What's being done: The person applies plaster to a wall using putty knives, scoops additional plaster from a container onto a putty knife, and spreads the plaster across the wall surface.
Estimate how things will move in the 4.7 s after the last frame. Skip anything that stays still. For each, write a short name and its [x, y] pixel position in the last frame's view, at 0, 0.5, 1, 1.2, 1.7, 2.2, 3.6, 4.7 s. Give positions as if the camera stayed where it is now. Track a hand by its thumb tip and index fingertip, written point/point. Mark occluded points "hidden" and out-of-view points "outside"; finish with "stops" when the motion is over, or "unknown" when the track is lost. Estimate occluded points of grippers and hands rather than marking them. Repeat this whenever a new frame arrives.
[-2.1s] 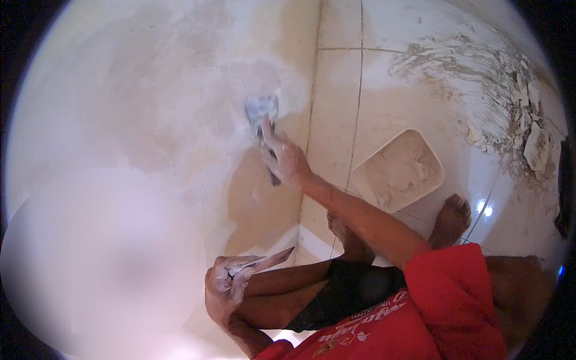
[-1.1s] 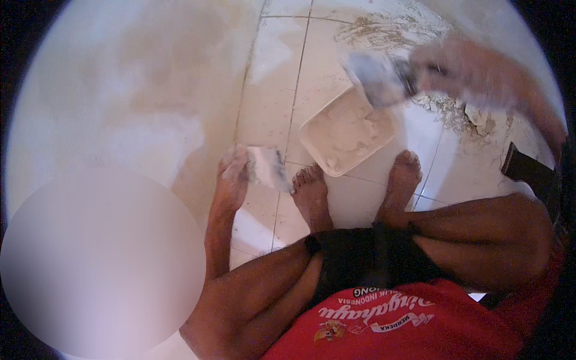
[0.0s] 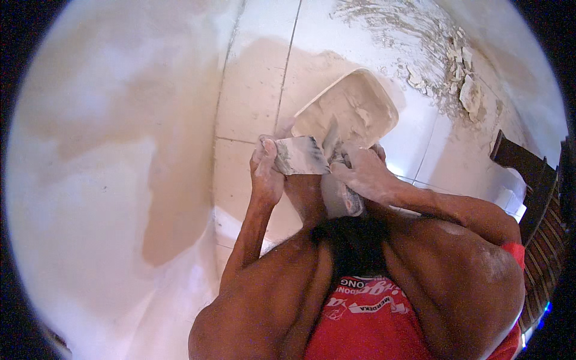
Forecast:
putty knife with dark handle: [338, 160] [340, 155] [380, 130] [423, 100] [412, 34] [391, 24] [389, 64] [198, 91]
flat rectangular metal scraper blade: [301, 156] [293, 153] [291, 156] [330, 102] [320, 47] [318, 12] [265, 86] [174, 341]
white plastic plaster tub: [347, 114] [345, 117] [383, 78] stops
left hand: [267, 138]/[285, 139] [260, 139]/[283, 127] [271, 145]/[288, 125] [293, 102]/[312, 88] [301, 28]/[307, 22] [284, 15]/[285, 3] [262, 103]/[256, 101] [179, 356]/[152, 354]
right hand: [336, 164]/[345, 162] [340, 159]/[344, 160] [396, 134]/[385, 134] [436, 113]/[421, 102] [422, 43]/[417, 17] [413, 41]/[411, 20] [409, 65]/[381, 66] [195, 95]/[197, 66]

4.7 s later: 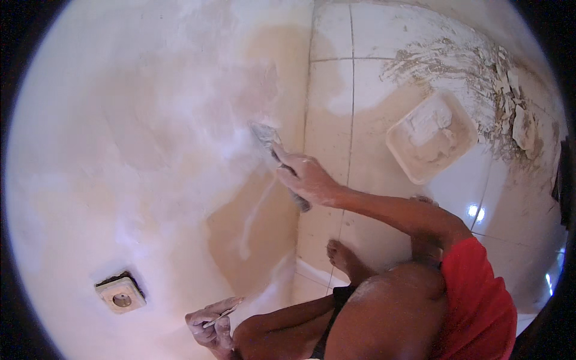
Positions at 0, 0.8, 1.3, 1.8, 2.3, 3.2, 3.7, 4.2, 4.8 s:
putty knife with dark handle: [279, 159] [291, 115] [268, 169] [255, 136] [244, 122] [252, 161] [255, 113] [269, 139] [273, 134]
flat rectangular metal scraper blade: [225, 311] [240, 288] [240, 293] stops
left hand: [223, 319]/[206, 315] [227, 301]/[214, 296] [230, 304]/[215, 300] [231, 303]/[219, 300] [230, 304]/[217, 300] [231, 304]/[219, 300] [231, 306]/[220, 302] [232, 301]/[221, 298] [233, 300]/[222, 298]
right hand: [277, 163]/[278, 139] [288, 119]/[286, 113] [268, 175]/[267, 146] [256, 141]/[254, 124] [242, 137]/[247, 107] [254, 170]/[249, 143] [257, 126]/[254, 105] [273, 161]/[269, 125] [271, 147]/[271, 135]

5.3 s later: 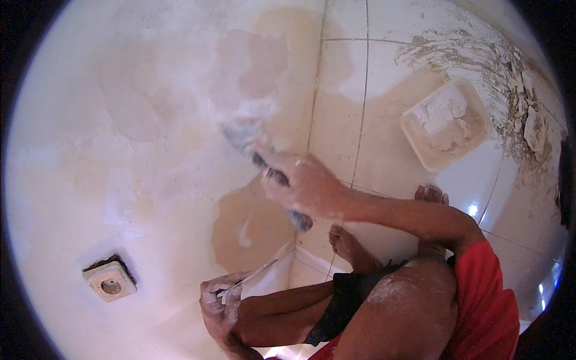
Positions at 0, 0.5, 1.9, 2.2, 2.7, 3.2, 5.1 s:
putty knife with dark handle: [262, 163] [289, 99] [327, 168] [354, 147] [346, 111] [308, 85] [479, 109]
flat rectangular metal scraper blade: [252, 275] [245, 280] [264, 188] [252, 175] [269, 219] [260, 259] [394, 186]
left hand: [237, 288]/[224, 284] [235, 288]/[222, 285] [247, 186]/[251, 177] [230, 191]/[225, 179] [250, 240]/[256, 225] [252, 269]/[250, 260] [393, 158]/[388, 157]
right hand: [270, 177]/[266, 143] [289, 114]/[292, 93] [345, 177]/[324, 160] [365, 164]/[355, 160] [359, 122]/[351, 130] [308, 95]/[306, 80] [500, 119]/[498, 110]

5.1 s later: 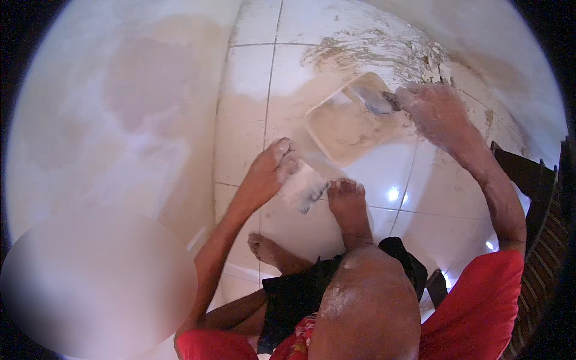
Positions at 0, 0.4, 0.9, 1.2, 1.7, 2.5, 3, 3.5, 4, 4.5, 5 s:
putty knife with dark handle: [389, 101] [383, 125] [357, 136] [363, 128] [409, 113] [421, 115] [422, 126] [419, 128] [401, 132] [429, 121] [414, 125]
flat rectangular metal scraper blade: [302, 185] [328, 195] [333, 193] [330, 191] [317, 147] [323, 139] [340, 141] [330, 129] [338, 139] [340, 132] [347, 130]
left hand: [298, 158]/[293, 157] [327, 151]/[324, 158] [327, 153]/[322, 159] [323, 159]/[317, 162] [301, 143]/[302, 140] [304, 133]/[300, 128] [320, 125]/[319, 119] [310, 120]/[303, 107] [320, 124]/[315, 113] [314, 124]/[305, 112] [320, 123]/[321, 110]
right hand: [412, 108]/[410, 99] [404, 133]/[402, 128] [377, 144]/[380, 141] [379, 131]/[387, 138] [421, 119]/[415, 121] [424, 127]/[424, 117] [428, 127]/[426, 110] [431, 128]/[421, 109] [412, 130]/[404, 110] [423, 133]/[423, 110] [388, 136]/[390, 111]

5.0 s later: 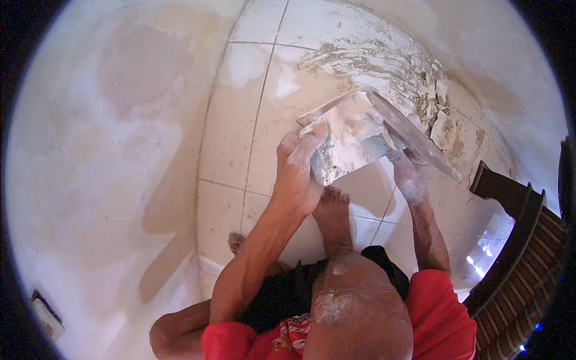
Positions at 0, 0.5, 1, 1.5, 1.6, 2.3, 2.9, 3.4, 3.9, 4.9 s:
putty knife with dark handle: [409, 139] [390, 135] [404, 120] [410, 118] [410, 123] [380, 166] [406, 137] [410, 124] [414, 130] [279, 91]
flat rectangular metal scraper blade: [347, 138] [340, 136] [338, 142] [336, 139] [336, 142] [317, 153] [331, 146] [307, 137] [303, 142] [169, 243]
left hand: [322, 128]/[323, 116] [315, 128]/[311, 115] [318, 130]/[314, 118] [315, 131]/[309, 119] [317, 130]/[312, 119] [314, 146]/[309, 133] [301, 130]/[303, 126] [277, 123]/[275, 116] [280, 125]/[277, 119] [142, 238]/[146, 218]
right hand: [384, 147]/[387, 123] [394, 136]/[392, 118] [418, 143]/[396, 135] [399, 144]/[392, 136] [390, 144]/[388, 122] [397, 174]/[384, 184] [407, 156]/[404, 130] [417, 149]/[406, 124] [443, 152]/[415, 126] [287, 99]/[275, 90]

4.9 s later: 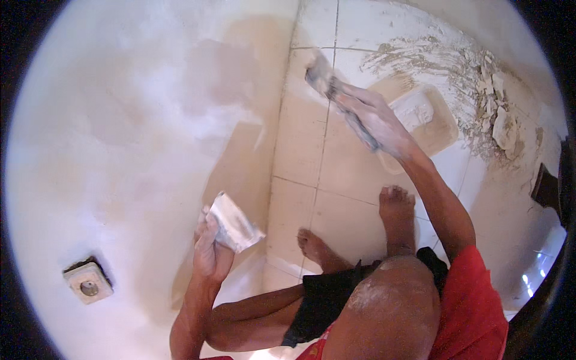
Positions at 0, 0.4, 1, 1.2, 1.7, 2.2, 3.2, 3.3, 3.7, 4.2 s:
putty knife with dark handle: [337, 94] [288, 100] [278, 128] [272, 111] [274, 130] [259, 119] [269, 121] [264, 108] [270, 145] [246, 153]
flat rectangular metal scraper blade: [234, 223] [221, 234] [213, 231] [214, 231] [216, 230] [218, 237] stops
left hand: [211, 215]/[217, 200] [202, 231]/[208, 214] [195, 228]/[200, 211] [196, 224]/[202, 211] [197, 223]/[199, 210] [199, 225]/[201, 214] [185, 223]/[193, 206] stops
right hand: [343, 101]/[334, 92] [287, 106]/[283, 96] [275, 132]/[277, 133] [270, 116]/[273, 119] [282, 148]/[273, 126] [259, 138]/[258, 107] [271, 141]/[268, 111] [265, 129]/[264, 99] [269, 150]/[268, 130] [250, 167]/[248, 134]

